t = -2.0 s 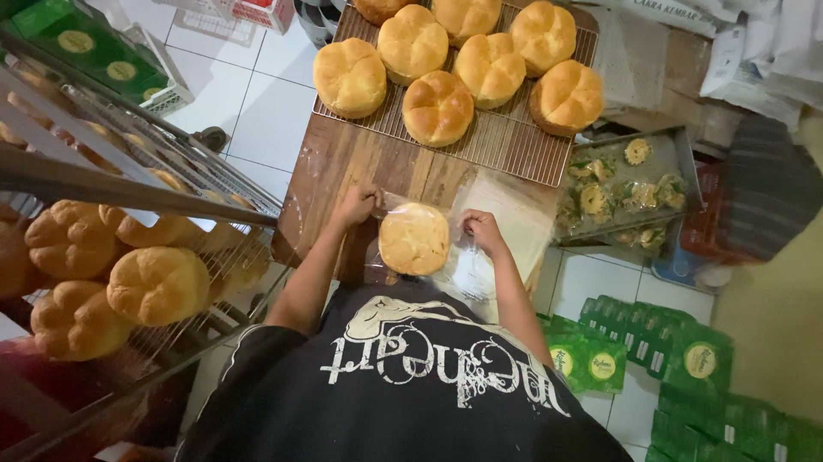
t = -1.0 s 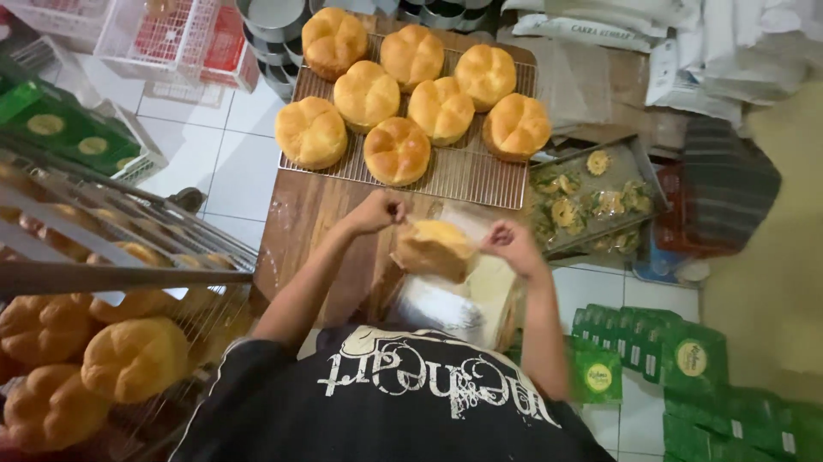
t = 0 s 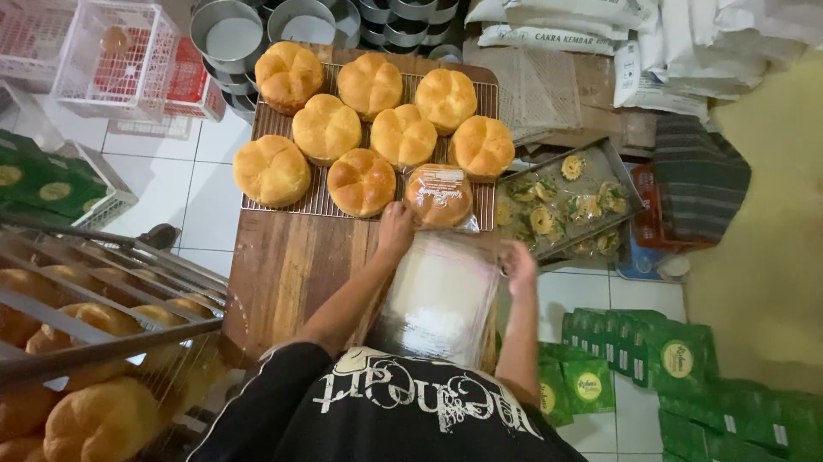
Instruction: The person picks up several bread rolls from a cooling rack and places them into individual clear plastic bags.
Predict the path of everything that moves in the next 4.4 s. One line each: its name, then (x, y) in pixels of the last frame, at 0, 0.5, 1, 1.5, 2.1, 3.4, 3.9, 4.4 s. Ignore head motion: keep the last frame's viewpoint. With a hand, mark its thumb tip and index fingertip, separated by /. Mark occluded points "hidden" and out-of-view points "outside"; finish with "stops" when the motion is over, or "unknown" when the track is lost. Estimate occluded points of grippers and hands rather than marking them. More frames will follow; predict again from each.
golden-brown bread roll: (361, 182) (361, 182) (361, 182) (361, 182) (361, 182) (356, 177) (379, 201) (393, 229)
clear printed plastic bag: hidden (443, 303) (444, 308) (432, 309) (366, 298) (267, 261) (310, 303) (343, 324)
left hand: (410, 224)/(413, 213) (420, 274)/(428, 259) (435, 286)/(439, 283) (403, 278)/(406, 250) (316, 290)/(303, 295) (266, 282)/(260, 266) (227, 294)/(235, 266) (250, 317)/(255, 301)
right hand: (518, 241)/(506, 241) (520, 316)/(515, 312) (481, 307)/(510, 276) (470, 281)/(466, 281) (422, 252)/(405, 262) (391, 182)/(388, 169) (443, 222)/(419, 182) (447, 240)/(415, 194)

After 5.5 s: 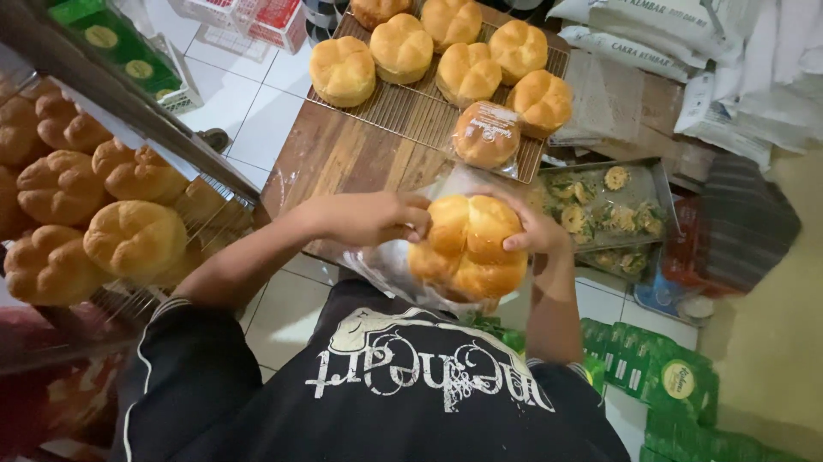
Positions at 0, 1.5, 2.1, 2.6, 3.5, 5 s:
golden-brown bread roll: (468, 246) (437, 268) (421, 245) (410, 212) (333, 255) (361, 193)
clear printed plastic bag: (392, 267) (401, 251) (406, 252) (399, 225) (345, 254) (362, 194)
left hand: (417, 242)/(416, 240) (438, 228)/(441, 223) (414, 222)/(414, 222) (440, 251)/(441, 249) (300, 243)/(299, 245) (317, 166)/(318, 172)
right hand: (507, 247)/(470, 194) (439, 259)/(428, 239) (431, 246)/(432, 232) (420, 254)/(423, 239) (386, 260)/(379, 225) (403, 197)/(408, 195)

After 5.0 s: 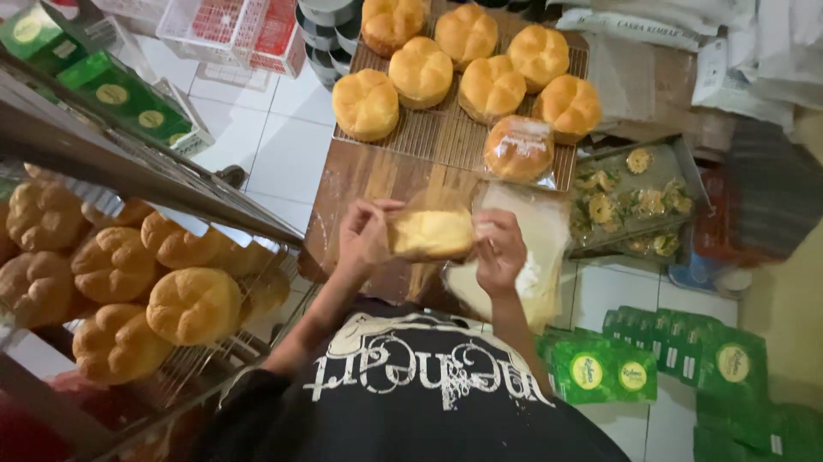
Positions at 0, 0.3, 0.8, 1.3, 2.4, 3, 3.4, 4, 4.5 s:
golden-brown bread roll: (432, 235) (454, 219) (385, 242) (422, 259) (429, 282) (431, 276) (433, 279) (439, 281) (430, 265)
clear printed plastic bag: (432, 235) (454, 219) (402, 233) (425, 254) (431, 274) (434, 266) (435, 273) (440, 272) (428, 253)
left hand: (380, 212)/(381, 217) (388, 223)/(390, 222) (421, 231)/(418, 227) (425, 207)/(426, 215) (411, 236)/(414, 219) (409, 235)/(415, 216) (427, 237)/(427, 214) (426, 242)/(432, 222) (392, 221)/(392, 210)
right hand: (476, 234)/(481, 231) (510, 188)/(512, 184) (415, 274)/(415, 238) (447, 269)/(452, 234) (420, 227)/(418, 216) (512, 167)/(504, 170) (425, 224)/(426, 212) (496, 193)/(487, 202) (550, 206)/(544, 209)

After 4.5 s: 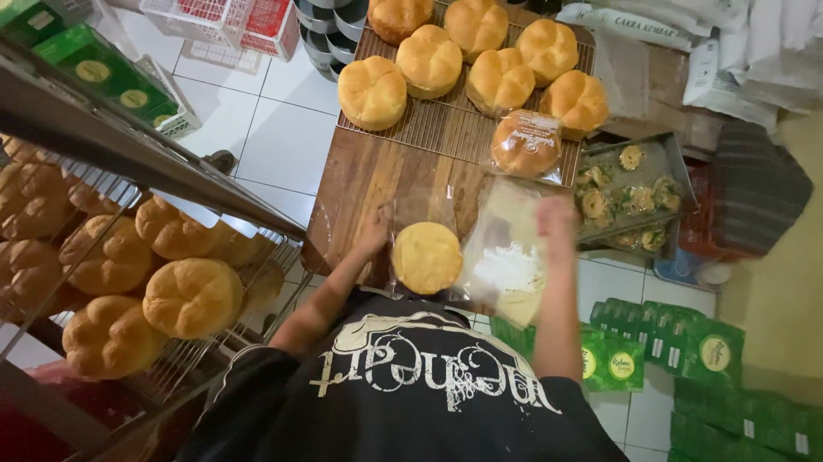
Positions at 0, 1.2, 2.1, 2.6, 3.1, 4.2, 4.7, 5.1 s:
golden-brown bread roll: (427, 257) (403, 251) (444, 149) (463, 119) (467, 105) stops
clear printed plastic bag: (426, 244) (405, 249) (444, 149) (463, 119) (467, 105) stops
left hand: (390, 210)/(390, 200) (368, 213)/(372, 218) (429, 126)/(438, 109) (428, 147)/(428, 144) (462, 187)/(459, 183) (510, 229)/(510, 205) (510, 231)/(513, 228) (503, 216)/(494, 191)
right hand: (551, 203)/(544, 205) (452, 234)/(450, 240) (492, 168)/(486, 153) (479, 160)/(478, 162) (578, 203)/(562, 206) (568, 302)/(573, 296) (546, 255)/(582, 236) (545, 229)/(543, 225)

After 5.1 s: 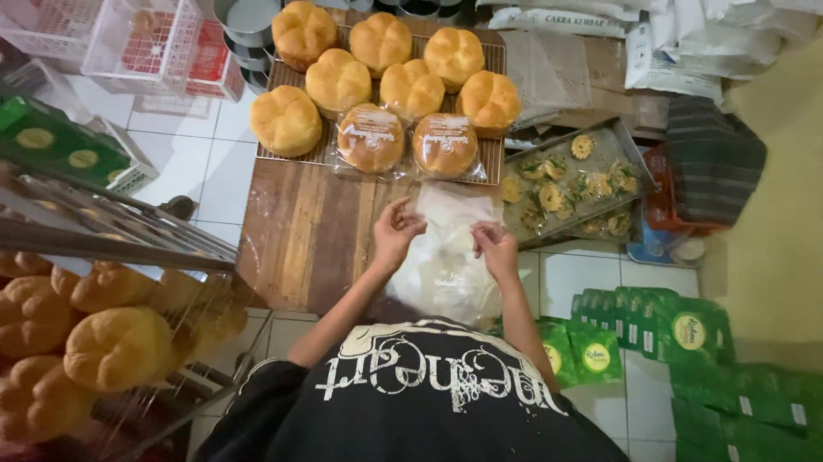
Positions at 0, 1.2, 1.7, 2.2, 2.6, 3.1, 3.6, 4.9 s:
golden bread roll: (285, 122) (285, 122) (285, 122) (285, 122) (314, 100) (309, 108) (324, 115) (395, 215)
clear printed plastic bag: (445, 250) (347, 221) (299, 145) (232, 150) (255, 157) (257, 160) (250, 152) (296, 172)
left hand: (422, 224)/(411, 200) (282, 178)/(273, 171) (248, 172)/(252, 163) (244, 187)/(249, 177) (247, 208)/(248, 179) (258, 196)/(254, 165) (253, 186)/(242, 156) (328, 224)/(335, 185)
right hand: (475, 231)/(473, 228) (414, 182)/(403, 196) (263, 187)/(265, 180) (300, 73)/(308, 52) (292, 84)/(308, 52) (302, 98)/(312, 59) (330, 94)/(332, 80) (433, 214)/(410, 201)

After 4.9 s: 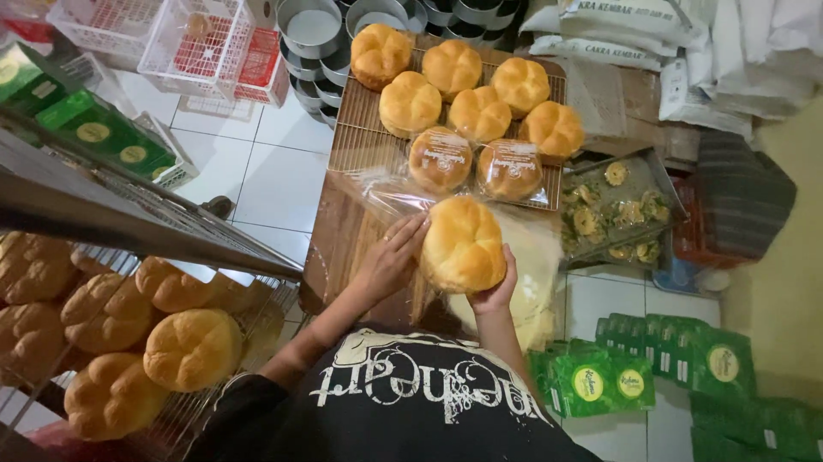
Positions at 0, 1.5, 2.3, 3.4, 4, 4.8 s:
golden bread roll: (463, 244) (490, 229) (434, 227) (434, 256) (439, 254) (454, 291)
clear printed plastic bag: (386, 205) (411, 171) (398, 222) (429, 253) (444, 250) (459, 282)
left hand: (413, 255)/(426, 220) (447, 259)/(467, 241) (437, 242)/(444, 203) (407, 257)/(422, 215) (417, 247)/(428, 229) (457, 257)/(473, 229)
right hand: (507, 246)/(482, 232) (540, 239)/(505, 221) (474, 233)/(458, 224) (489, 252)/(491, 259) (487, 256)/(483, 241) (487, 251)/(497, 246)

